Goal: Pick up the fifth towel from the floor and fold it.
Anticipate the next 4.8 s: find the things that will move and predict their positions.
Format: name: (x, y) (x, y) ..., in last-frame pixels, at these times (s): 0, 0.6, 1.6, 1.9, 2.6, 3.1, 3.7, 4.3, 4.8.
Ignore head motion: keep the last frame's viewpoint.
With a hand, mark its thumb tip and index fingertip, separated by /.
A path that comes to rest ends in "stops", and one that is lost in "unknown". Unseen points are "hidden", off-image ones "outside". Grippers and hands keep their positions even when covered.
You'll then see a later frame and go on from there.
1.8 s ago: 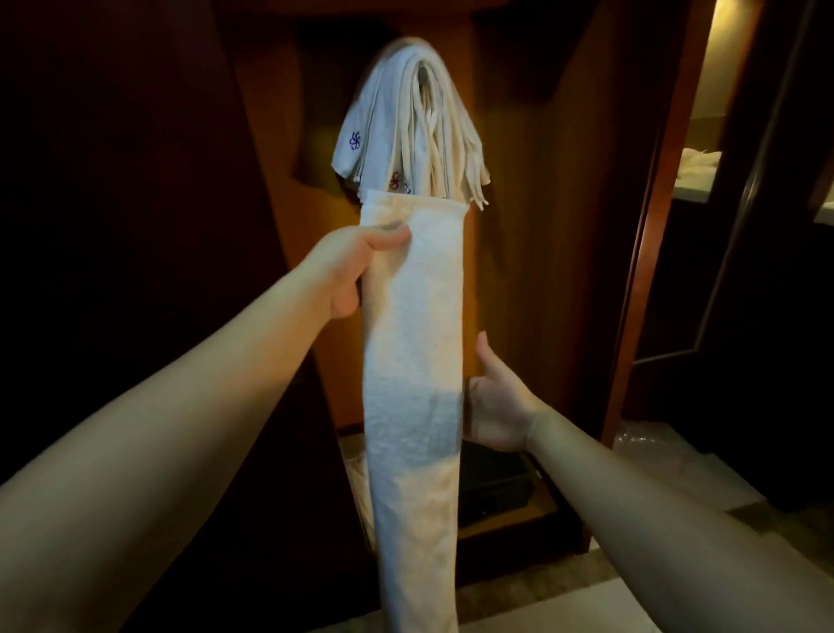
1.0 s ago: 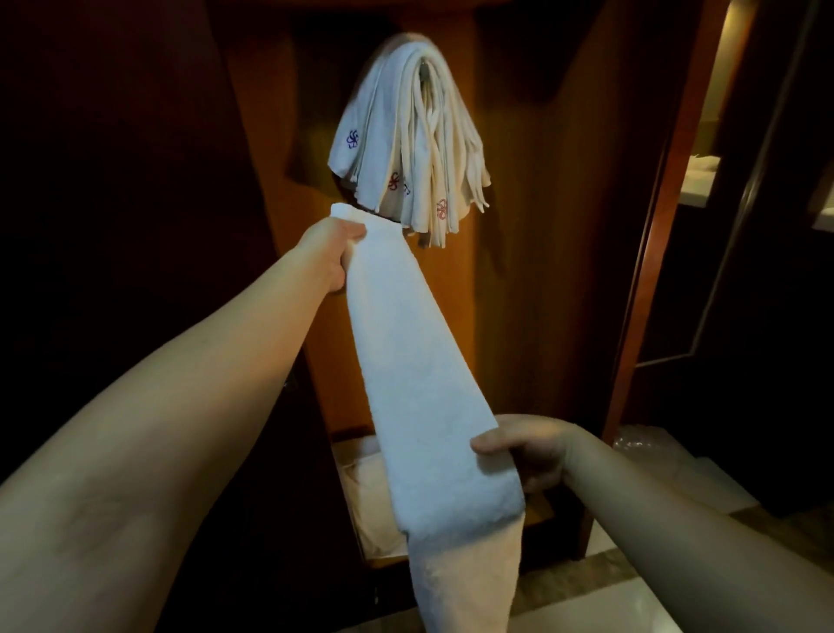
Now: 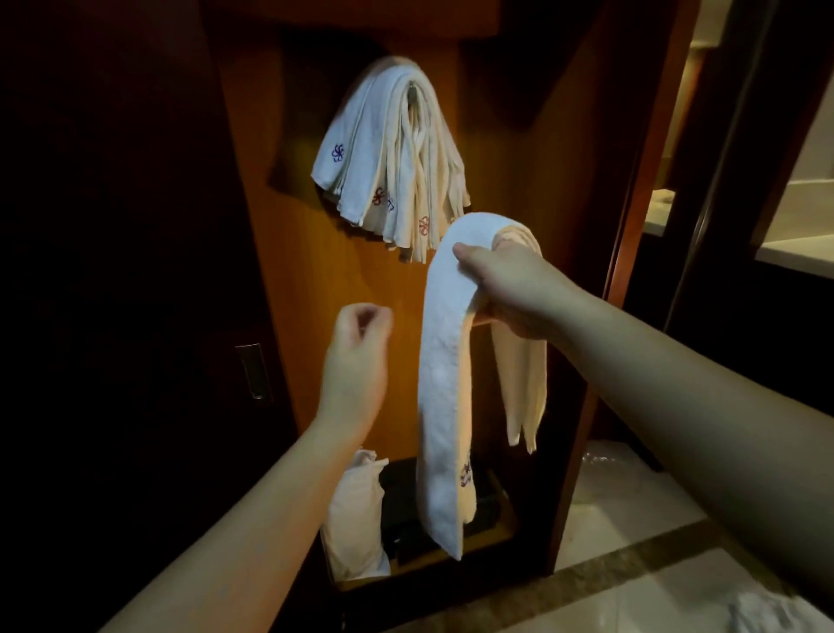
white towel with purple flower logo: (469, 235) (468, 210) (454, 167) (453, 192) (427, 144) (400, 52) (395, 67) (395, 68) (401, 65)
left hand: (384, 310)/(387, 307) (414, 350)/(411, 322) (433, 275)/(449, 289) (399, 235)/(418, 267) (385, 126)/(380, 136) (360, 33)/(366, 52) (355, 71)/(365, 86) (376, 132)/(385, 135) unknown
right hand: (450, 244)/(446, 269) (448, 231)/(445, 245) (439, 165)/(434, 181) (461, 172)/(460, 191) (492, 126)/(489, 144) (458, 25)/(455, 56) (448, 57)/(442, 71) (440, 134)/(438, 143) unknown

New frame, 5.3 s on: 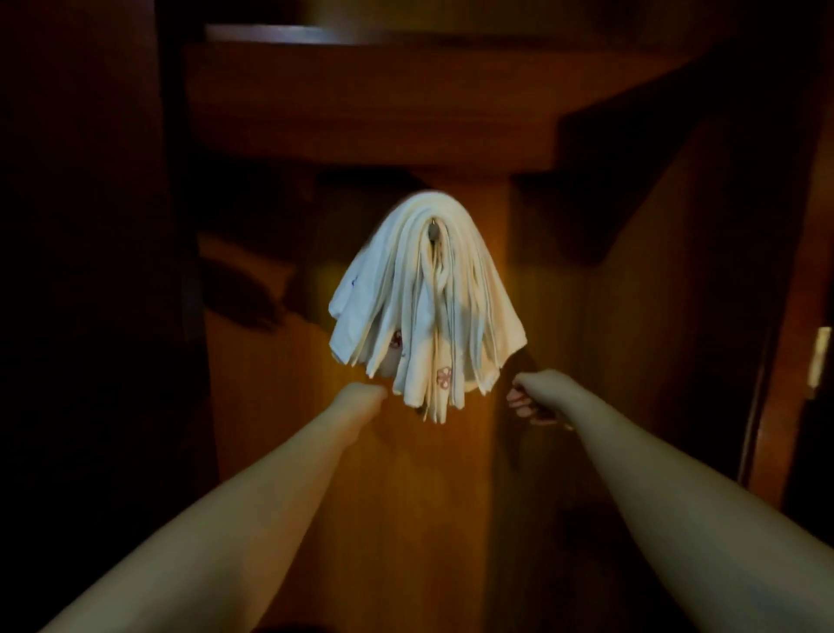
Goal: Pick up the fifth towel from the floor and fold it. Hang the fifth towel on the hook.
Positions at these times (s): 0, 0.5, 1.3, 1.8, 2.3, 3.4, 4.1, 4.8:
left hand: (382, 397)/(381, 396) (398, 623)/(404, 597) outside outside outside outside outside outside
right hand: (516, 389)/(509, 404) outside/(526, 619) unknown

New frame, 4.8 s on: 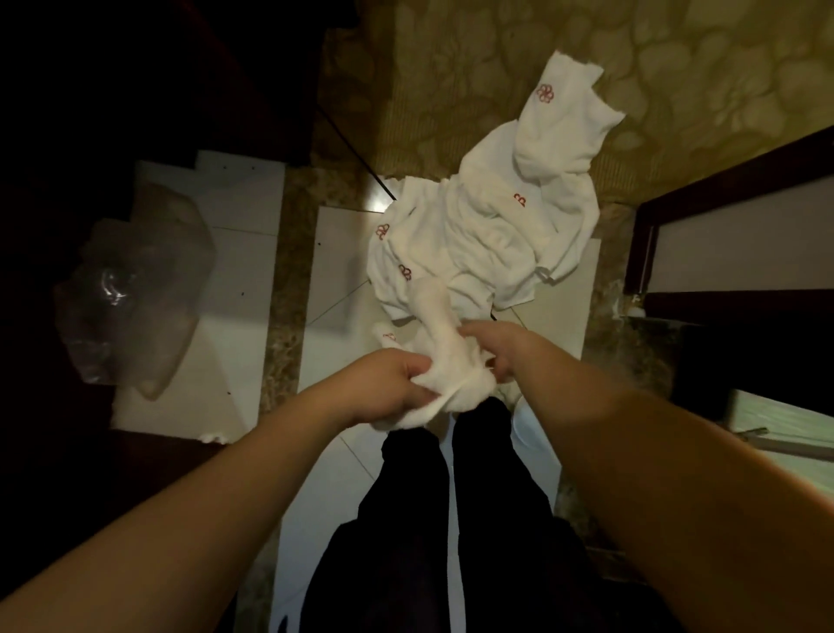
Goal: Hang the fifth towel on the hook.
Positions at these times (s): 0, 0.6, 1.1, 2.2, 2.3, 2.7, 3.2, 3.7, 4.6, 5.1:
white towel with red flower logo: (446, 363) (408, 366) outside hidden hidden hidden hidden hidden hidden hidden
left hand: (425, 402)/(425, 403) (355, 524)/(353, 492) outside unknown
right hand: (453, 334)/(455, 350) (419, 306)/(385, 276) unknown

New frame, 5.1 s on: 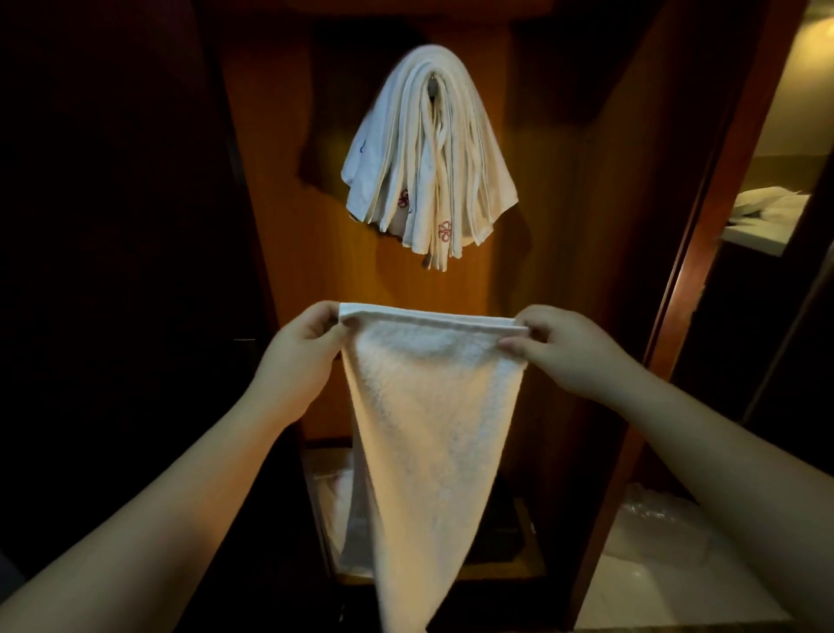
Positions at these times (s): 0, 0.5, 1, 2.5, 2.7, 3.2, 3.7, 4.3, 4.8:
white towel with red flower logo: (427, 450) (439, 464) (442, 480) (442, 550) (441, 538) (441, 519) (453, 505) (448, 482) (437, 458)
left hand: (351, 312)/(367, 310) (370, 324)/(376, 331) (362, 321)/(363, 324) (408, 454)/(424, 463) (423, 469)/(444, 482) (419, 442)/(444, 455) (416, 429)/(456, 433) (428, 403)/(439, 379) (437, 325)/(442, 331)
right hand: (494, 337)/(505, 349) (520, 342)/(530, 349) (527, 318)/(518, 325) (474, 457)/(468, 473) (451, 468)/(445, 483) (467, 433)/(441, 447) (428, 414)/(422, 404) (450, 338)/(424, 363) (457, 402)/(429, 422)

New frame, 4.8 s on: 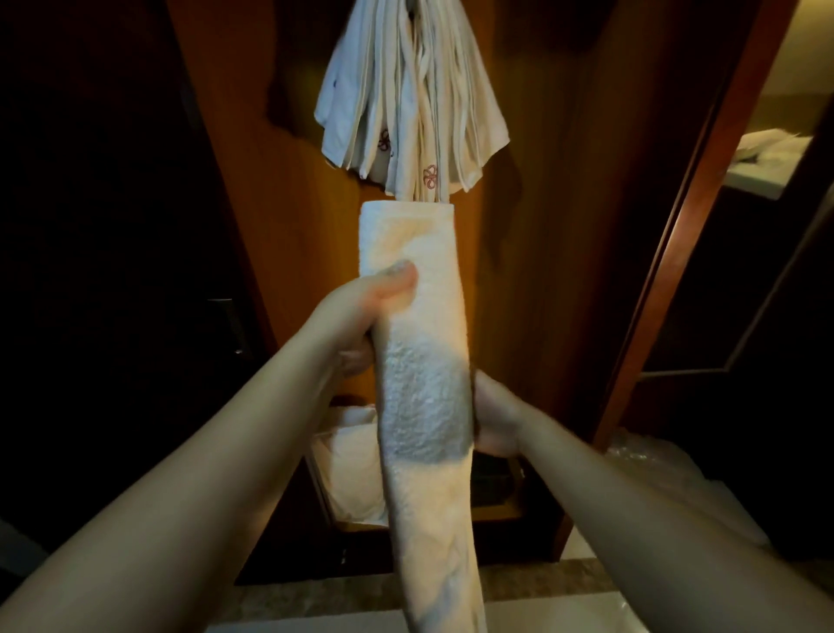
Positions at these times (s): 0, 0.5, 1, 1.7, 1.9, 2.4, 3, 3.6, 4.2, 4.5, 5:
white towel with red flower logo: (425, 411) (405, 382) (409, 374) (414, 414) (437, 427) (484, 249) (509, 177) (501, 210) (445, 245) (446, 256) (471, 249)
left hand: (420, 272)/(426, 279) (385, 228)/(377, 227) (381, 200)/(380, 201) (366, 207)/(349, 229) (377, 251)/(372, 280) (418, 264)/(417, 263) (451, 325)/(458, 319) (307, 320)/(301, 309) (221, 318)/(229, 303) (214, 323)/(228, 343) (326, 412)/(336, 384)
right hand: (445, 355)/(417, 376) (422, 391)/(439, 371) (447, 361)/(439, 373) (434, 439)/(407, 427) (459, 394)/(423, 393) (484, 241)/(467, 259) (514, 153)/(512, 171) (567, 147)/(580, 163) (554, 200)/(544, 200) (557, 208)/(523, 205) (522, 185)/(521, 199)

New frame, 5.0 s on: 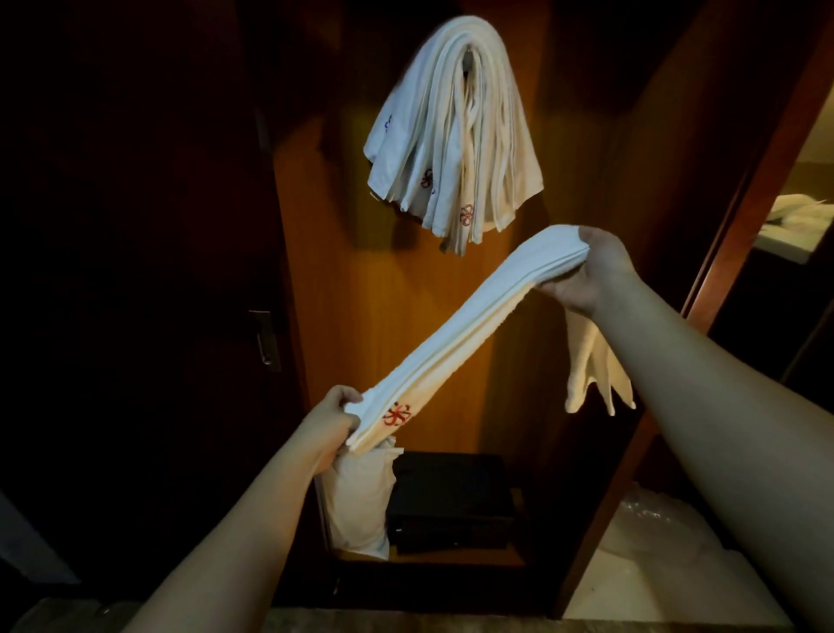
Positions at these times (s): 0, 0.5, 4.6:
white towel with red flower logo: (508, 287) (491, 206) (461, 11)
left hand: (351, 430)/(363, 404) (460, 312)/(485, 316) (374, 7)/(393, 39)
right hand: (563, 233)/(559, 246) (493, 182)/(483, 202) (528, 16)/(507, 41)

